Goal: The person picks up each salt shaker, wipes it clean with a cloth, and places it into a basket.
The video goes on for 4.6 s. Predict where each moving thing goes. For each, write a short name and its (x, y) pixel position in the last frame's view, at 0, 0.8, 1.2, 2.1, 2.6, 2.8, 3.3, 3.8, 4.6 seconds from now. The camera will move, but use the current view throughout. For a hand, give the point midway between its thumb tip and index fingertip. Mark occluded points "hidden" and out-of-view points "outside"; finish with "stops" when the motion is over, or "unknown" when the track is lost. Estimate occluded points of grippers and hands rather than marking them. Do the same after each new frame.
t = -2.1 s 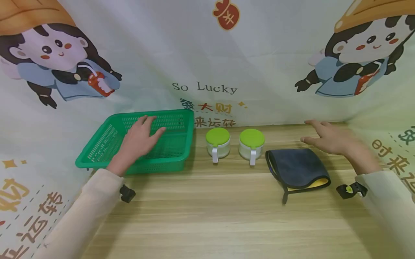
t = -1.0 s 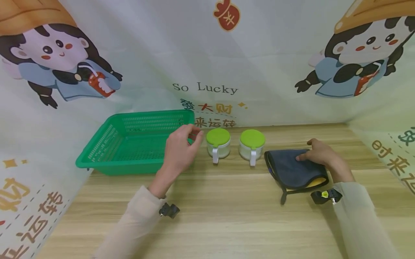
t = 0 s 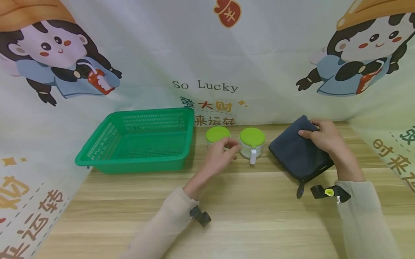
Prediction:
dark blue-gray cloth: (301, 150) (301, 140) (300, 140) (298, 140) (300, 135) (302, 132) (289, 137) (272, 144) (267, 149)
salt shaker with green lid and white handle: (252, 143) (252, 143) (252, 143) (253, 144) (251, 134) (247, 129) (239, 119) (236, 116) (234, 120)
left hand: (232, 144) (245, 152) (247, 151) (248, 152) (244, 143) (240, 137) (230, 128) (227, 126) (225, 129)
right hand: (291, 126) (295, 117) (292, 117) (291, 116) (298, 109) (297, 109) (284, 110) (261, 115) (253, 120)

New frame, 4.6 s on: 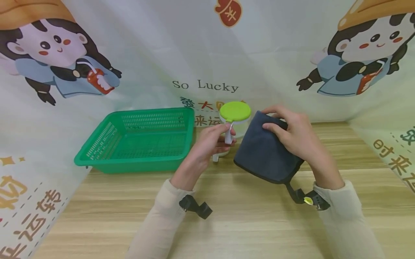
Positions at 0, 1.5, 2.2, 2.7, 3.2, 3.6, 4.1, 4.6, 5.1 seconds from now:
dark blue-gray cloth: (267, 150) (263, 163) (264, 163) (262, 163) (261, 163) (259, 160) (262, 165) (259, 159) (262, 165)
right hand: (253, 120) (237, 137) (237, 137) (236, 138) (235, 137) (236, 133) (235, 139) (237, 131) (236, 138)

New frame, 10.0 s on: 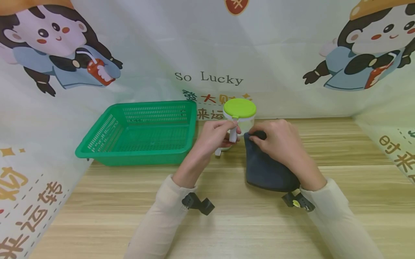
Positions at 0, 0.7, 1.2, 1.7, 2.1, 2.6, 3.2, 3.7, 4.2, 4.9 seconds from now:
right hand: (242, 134) (244, 127) (242, 133) (245, 124) (243, 133) (246, 124) (244, 130) (245, 131) (247, 125) (247, 130)

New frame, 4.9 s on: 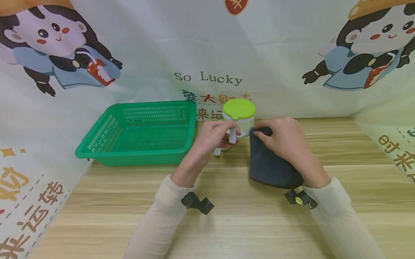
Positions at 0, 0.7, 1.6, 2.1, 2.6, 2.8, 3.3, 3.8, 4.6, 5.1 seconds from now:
dark blue-gray cloth: (273, 159) (273, 161) (274, 159) (273, 152) (275, 159) (274, 155) (273, 155) (270, 148) (267, 150) (266, 144)
right hand: (246, 130) (245, 134) (247, 131) (251, 122) (248, 130) (250, 125) (251, 124) (253, 119) (249, 126) (251, 121)

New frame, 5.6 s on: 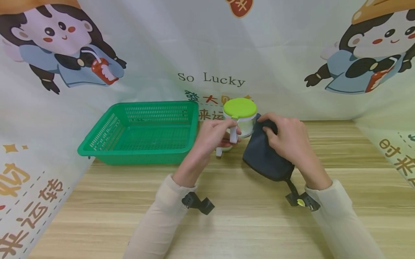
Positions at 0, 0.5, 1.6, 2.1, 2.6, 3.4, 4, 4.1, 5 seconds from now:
right hand: (253, 124) (254, 125) (261, 117) (256, 127) (258, 121) stops

